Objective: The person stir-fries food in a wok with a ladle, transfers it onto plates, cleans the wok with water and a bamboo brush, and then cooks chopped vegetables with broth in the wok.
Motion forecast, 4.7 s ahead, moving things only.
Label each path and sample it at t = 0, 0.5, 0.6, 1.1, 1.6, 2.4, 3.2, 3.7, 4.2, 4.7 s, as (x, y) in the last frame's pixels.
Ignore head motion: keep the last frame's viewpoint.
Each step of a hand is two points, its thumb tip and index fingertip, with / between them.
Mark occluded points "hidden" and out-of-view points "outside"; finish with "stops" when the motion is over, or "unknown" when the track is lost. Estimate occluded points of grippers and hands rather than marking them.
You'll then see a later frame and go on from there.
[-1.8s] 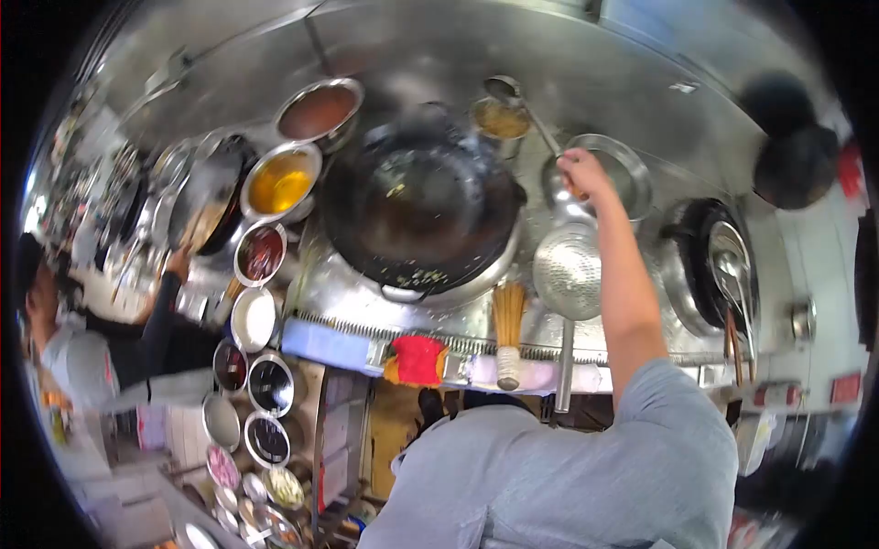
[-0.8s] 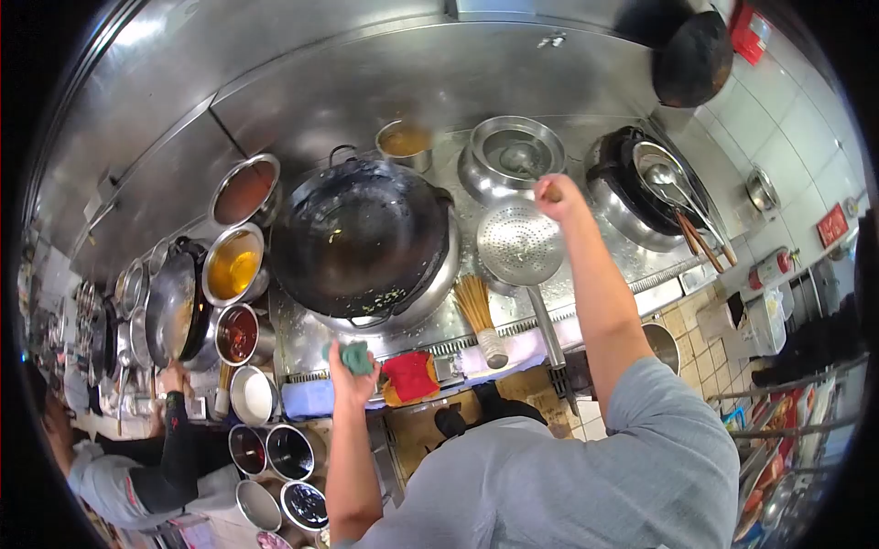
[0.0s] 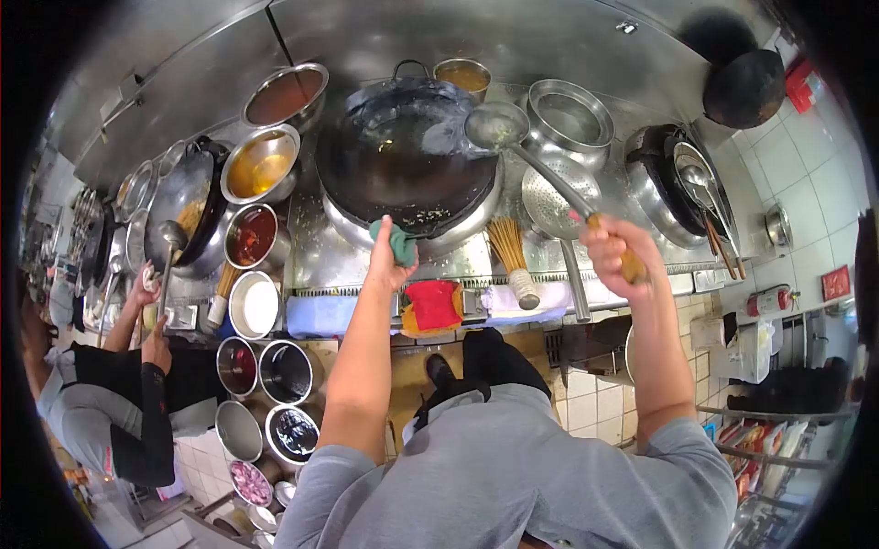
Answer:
long-handled steel ladle: (538, 167) (504, 183) (521, 187) (552, 149) (583, 112) (445, 179) (445, 186) (397, 184) (391, 191) (373, 161)
green cloth: (398, 243) (435, 300) (441, 302) (432, 308) stops
bamboo wok brush: (512, 261) (512, 261) (512, 261) (512, 261) (512, 261) (512, 261) (549, 221) (425, 159) (436, 135) (439, 147)
left hand: (395, 227)/(404, 236) (448, 318)/(430, 284) (451, 317)/(432, 283) (417, 416)/(410, 415) (412, 266)/(407, 257) (451, 319)/(441, 298) (432, 252)/(425, 258) (424, 267)/(413, 271) (422, 234)/(403, 234) (301, 137)/(307, 157)
right hand: (606, 220)/(585, 217) (560, 287)/(555, 266) (575, 272)/(577, 252) (602, 125)/(604, 128) (630, 128)/(607, 117) (456, 251)/(457, 235) (567, 268)/(565, 239) (459, 159)/(453, 150) (460, 152)/(458, 143) (474, 144)/(465, 140)

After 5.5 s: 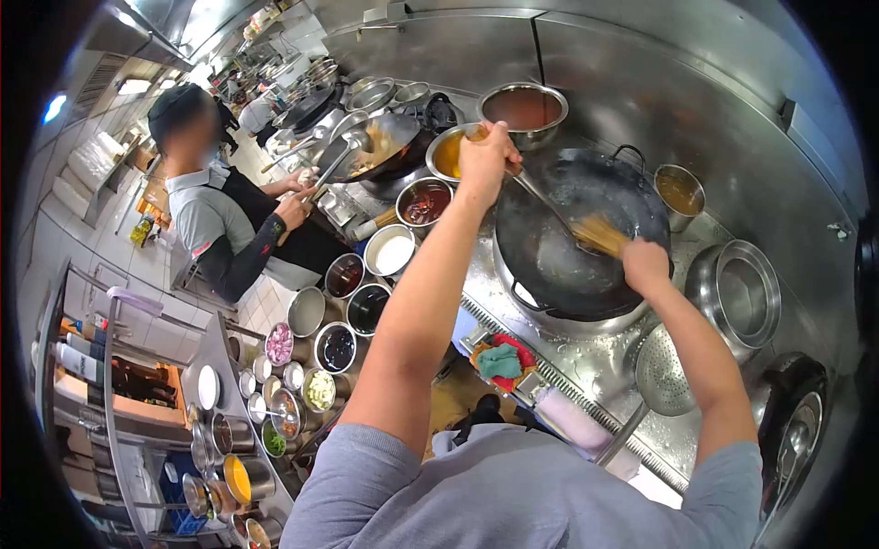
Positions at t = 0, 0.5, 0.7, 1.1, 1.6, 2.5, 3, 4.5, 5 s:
long-handled steel ladle: (547, 203) (553, 206) (543, 208) (502, 209) (458, 201) (535, 278) (520, 275) (563, 254) (602, 276)
bamboo wok brush: (608, 239) (601, 232) (596, 240) (611, 239) (605, 235) (630, 283) (597, 260) (670, 277) (694, 377)
left hand: (504, 126)/(500, 138) (487, 131)/(484, 147) (480, 144)/(474, 157) (476, 183)/(467, 191) (458, 203)/(453, 206) (484, 333)/(493, 329) (488, 309)/(496, 300) (469, 290)/(466, 283) (506, 318)/(502, 316)
right hand: (632, 256)/(628, 255) (625, 249)/(625, 250) (627, 249)/(626, 249) (624, 256)/(623, 255) (613, 248)/(617, 249) (628, 338)/(646, 322) (612, 281)/(615, 276) (644, 364)/(684, 345) (680, 438)/(708, 416)

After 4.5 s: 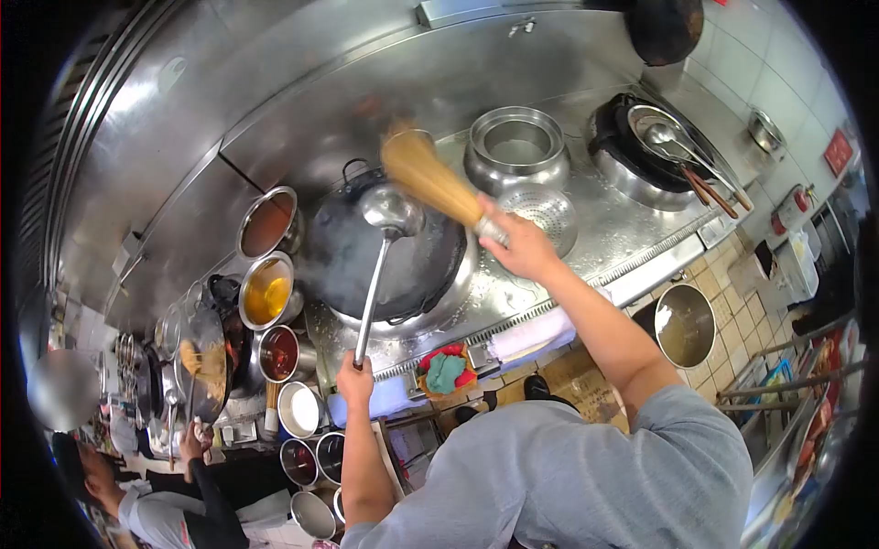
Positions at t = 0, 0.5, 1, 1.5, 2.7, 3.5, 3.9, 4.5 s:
long-handled steel ladle: (379, 264) (412, 242) (572, 268) (539, 278) stops
bamboo wok brush: (442, 185) (534, 206) (642, 243) (450, 253) (401, 213) (473, 180) (429, 277) (423, 270)
black two-handled wok: (385, 247) (385, 247) (385, 247) (383, 247) (378, 252) (386, 258) (370, 229) (350, 289)
left hand: (365, 361)/(358, 360) (403, 343)/(400, 346) (616, 330)/(618, 317) (428, 305)/(421, 310) (395, 319)/(394, 326) (345, 326)/(345, 339) (329, 291)/(328, 306) (300, 357)/(300, 372)
right hand: (492, 237)/(494, 195) (580, 232)/(574, 202) (647, 297)/(660, 269) (495, 278)/(483, 255) (406, 230)/(407, 223) (490, 198)/(492, 187) (460, 299)/(459, 277) (457, 302)/(455, 276)

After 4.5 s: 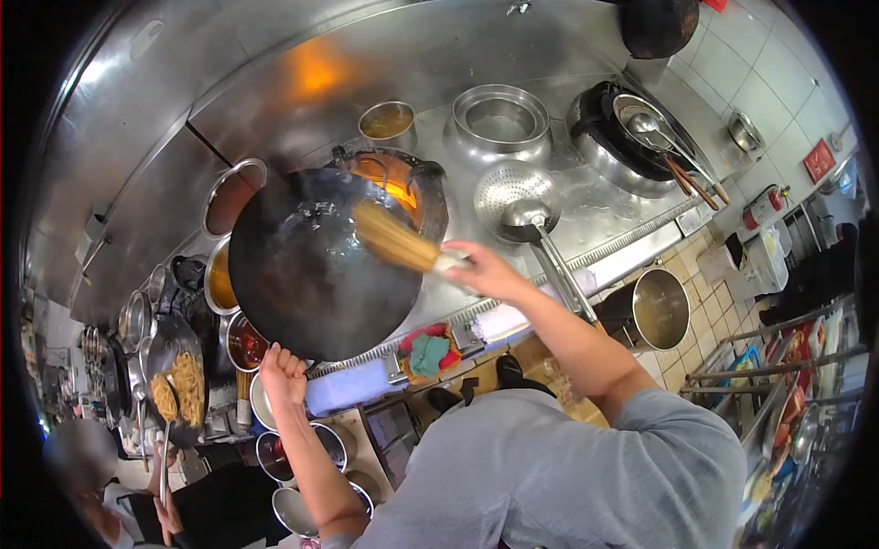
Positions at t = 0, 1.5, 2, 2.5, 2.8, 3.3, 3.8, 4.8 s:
long-handled steel ladle: (552, 253) (524, 127) (515, 143) (435, 226) (461, 169) (538, 131) (527, 129) (553, 128)
bamboo wok brush: (408, 246) (495, 276) stops
black two-handled wok: (325, 266) (364, 224) stops
left hand: (277, 344)/(277, 360) (413, 419)/(417, 424) (399, 296)/(393, 296) (382, 374)/(385, 367) (433, 470)/(433, 469) (462, 444)/(463, 444) (544, 331)/(549, 333) (564, 289)/(567, 290)
right hand: (450, 280)/(446, 252) (529, 136)/(530, 137) (536, 133)/(529, 138) (495, 231)/(478, 238) (522, 228)/(516, 221) (543, 125)/(549, 126) (554, 117)/(505, 127) (548, 134)/(555, 135)

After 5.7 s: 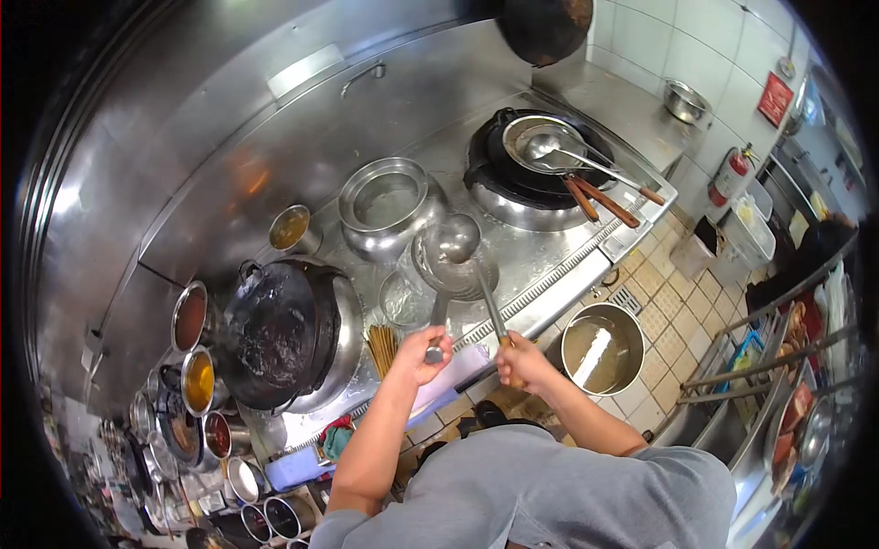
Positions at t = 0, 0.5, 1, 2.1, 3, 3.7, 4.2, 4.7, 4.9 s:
long-handled steel ladle: (478, 281) (433, 309) (419, 330) hidden (415, 362) (415, 362) (415, 362) hidden hidden
perforated steel skimmer: (453, 264) (379, 259) (396, 287) hidden (388, 280) stops
steel ingredient bowl: hidden hidden hidden outside (413, 540) (246, 333) (240, 328) (260, 482) outside
left hand: (443, 328)/(444, 333) (422, 368)/(422, 365) (430, 366)/(442, 367) outside outside outside outside outside outside
right hand: (497, 350)/(494, 340) (504, 388)/(498, 357) (476, 412)/(458, 387) outside (422, 533)/(425, 532) (274, 322)/(258, 302) (261, 295)/(238, 296) (276, 473)/(277, 474) outside

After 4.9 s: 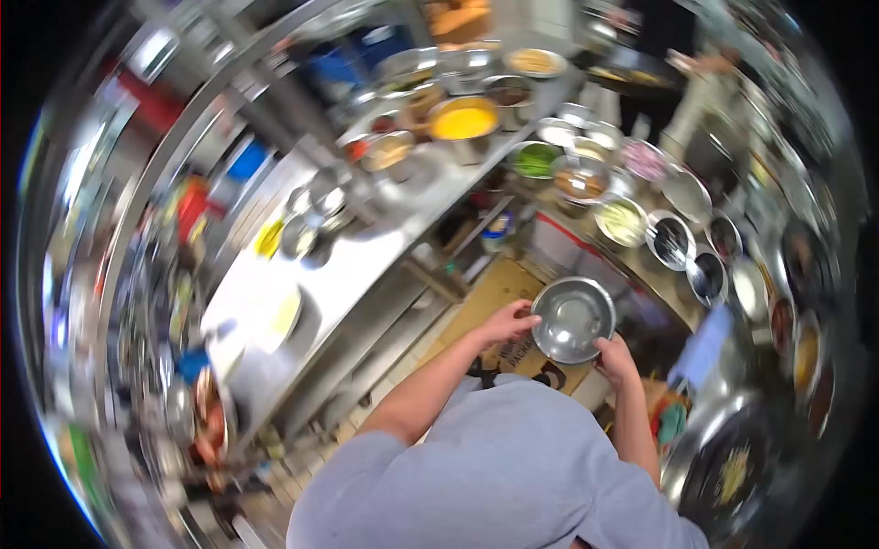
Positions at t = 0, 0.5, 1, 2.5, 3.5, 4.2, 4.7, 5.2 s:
steel ingredient bowl: (573, 320) (309, 269) (300, 239) hidden hidden hidden hidden hidden
left hand: (534, 317)/(533, 309) (314, 287)/(316, 287) (497, 342)/(499, 340) (605, 347)/(606, 344) (617, 356)/(615, 360) (589, 350)/(585, 350) (602, 320)/(598, 322) (604, 314)/(601, 313)
right hand: (595, 340)/(591, 335) (546, 334)/(539, 332) (604, 357)/(597, 354) outside outside unknown

